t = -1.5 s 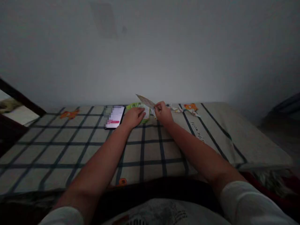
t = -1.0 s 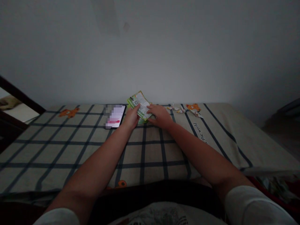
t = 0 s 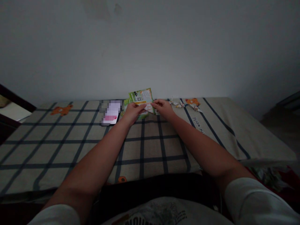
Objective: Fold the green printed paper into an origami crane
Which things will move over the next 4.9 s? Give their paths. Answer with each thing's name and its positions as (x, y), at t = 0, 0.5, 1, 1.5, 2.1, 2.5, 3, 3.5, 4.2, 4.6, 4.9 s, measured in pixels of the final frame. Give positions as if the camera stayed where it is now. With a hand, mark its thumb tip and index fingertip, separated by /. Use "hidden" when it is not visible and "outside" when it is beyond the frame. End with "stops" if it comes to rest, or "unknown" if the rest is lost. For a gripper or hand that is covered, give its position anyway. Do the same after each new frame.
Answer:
green printed paper sheet: (142, 100) (142, 101) (143, 101) (143, 100) (144, 100) (145, 99) (143, 99) (140, 97) (139, 96) stops
left hand: (147, 105)/(146, 103) (146, 104)/(145, 103) (146, 104)/(146, 103) (143, 101)/(142, 103) (139, 97)/(140, 101) (144, 101)/(144, 104) (144, 102)/(141, 106) (146, 103)/(144, 105) (147, 105)/(144, 108) stops

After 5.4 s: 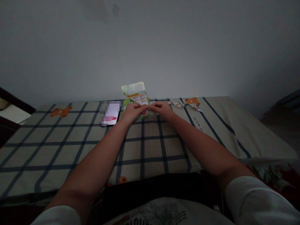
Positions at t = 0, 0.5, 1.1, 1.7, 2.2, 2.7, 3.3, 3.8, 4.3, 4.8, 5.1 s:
green printed paper sheet: (137, 95) (136, 94) (136, 95) (137, 97) (144, 101) (145, 102) (144, 102) (145, 100) (145, 99) (144, 98) (145, 97)
left hand: (148, 106)/(146, 109) (148, 106)/(146, 109) (145, 103)/(144, 105) (144, 102)/(143, 101) (148, 105)/(147, 105) (142, 100)/(142, 102) (137, 98)/(138, 100) (142, 100)/(142, 102) (144, 102)/(143, 105) (145, 103)/(143, 106) (147, 105)/(145, 107)
right hand: (149, 107)/(149, 109) (149, 107)/(149, 110) (148, 108)/(149, 111) (149, 110)/(151, 112) (151, 103)/(152, 106) (152, 102)/(153, 106) (151, 103)/(152, 106) (152, 102)/(154, 105) (150, 104)/(152, 106) stops

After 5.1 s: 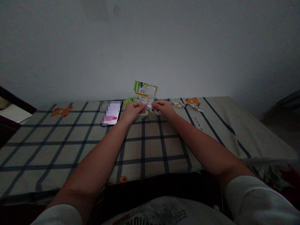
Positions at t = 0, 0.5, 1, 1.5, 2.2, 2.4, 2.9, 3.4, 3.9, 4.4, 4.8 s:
left hand: (148, 105)/(146, 107) (149, 107)/(147, 108) (150, 108)/(148, 109) (151, 109)/(148, 111) (147, 103)/(145, 104) (147, 104)/(144, 106) (146, 103)/(144, 105) (143, 100)/(142, 101) (139, 98)/(139, 100) (135, 97)/(135, 100) (137, 98)/(136, 98)

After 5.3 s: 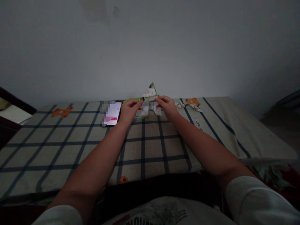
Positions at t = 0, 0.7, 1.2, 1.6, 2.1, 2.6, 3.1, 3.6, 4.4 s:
green printed paper sheet: (150, 94) (149, 99) (149, 100) (149, 101) (149, 101) (149, 100) (147, 99) (146, 99) (145, 98)
left hand: (144, 102)/(141, 104) (149, 108)/(147, 109) (150, 109)/(149, 109) (152, 111)/(149, 110) (151, 111)/(150, 111) (151, 110)/(150, 109) (150, 109)/(149, 108) (150, 108)/(148, 108) (148, 107)/(145, 106)
right hand: (155, 99)/(155, 100) (153, 100)/(154, 101) (153, 101)/(155, 102) (153, 101)/(154, 102) (154, 99)/(156, 102) (156, 98)/(155, 103) (151, 103)/(151, 104) (150, 104)/(150, 106) (149, 107)/(150, 108)

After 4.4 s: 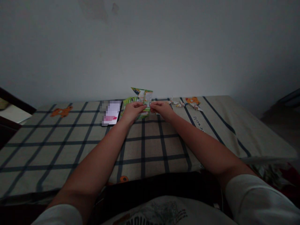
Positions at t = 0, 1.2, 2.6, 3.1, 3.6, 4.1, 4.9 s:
green printed paper sheet: (144, 97) (146, 101) (147, 104) (147, 106) (150, 105) (148, 105) (148, 110)
left hand: (148, 106)/(145, 106) (148, 105)/(146, 107) (147, 103)/(144, 106) (145, 104)/(144, 98) (147, 104)/(146, 103) (145, 106)/(146, 104) (146, 106)/(149, 105)
right hand: (149, 106)/(149, 107) (150, 103)/(152, 105) (152, 102)/(152, 102) (153, 102)/(150, 102) (147, 110)/(149, 100) (152, 104)/(149, 102) (150, 106)/(148, 105)

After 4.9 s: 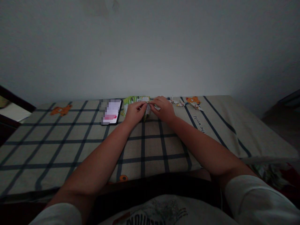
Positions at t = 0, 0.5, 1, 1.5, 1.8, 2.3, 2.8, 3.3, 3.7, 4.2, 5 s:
right hand: (150, 105)/(148, 104) (149, 106)/(147, 105) (150, 106)/(150, 108) (150, 104)/(150, 106) (148, 106)/(149, 106) (150, 102)/(155, 108) (148, 105)/(152, 105) (150, 105)/(150, 106) (149, 106)/(147, 105) (150, 103)/(154, 108) (151, 103)/(151, 104)

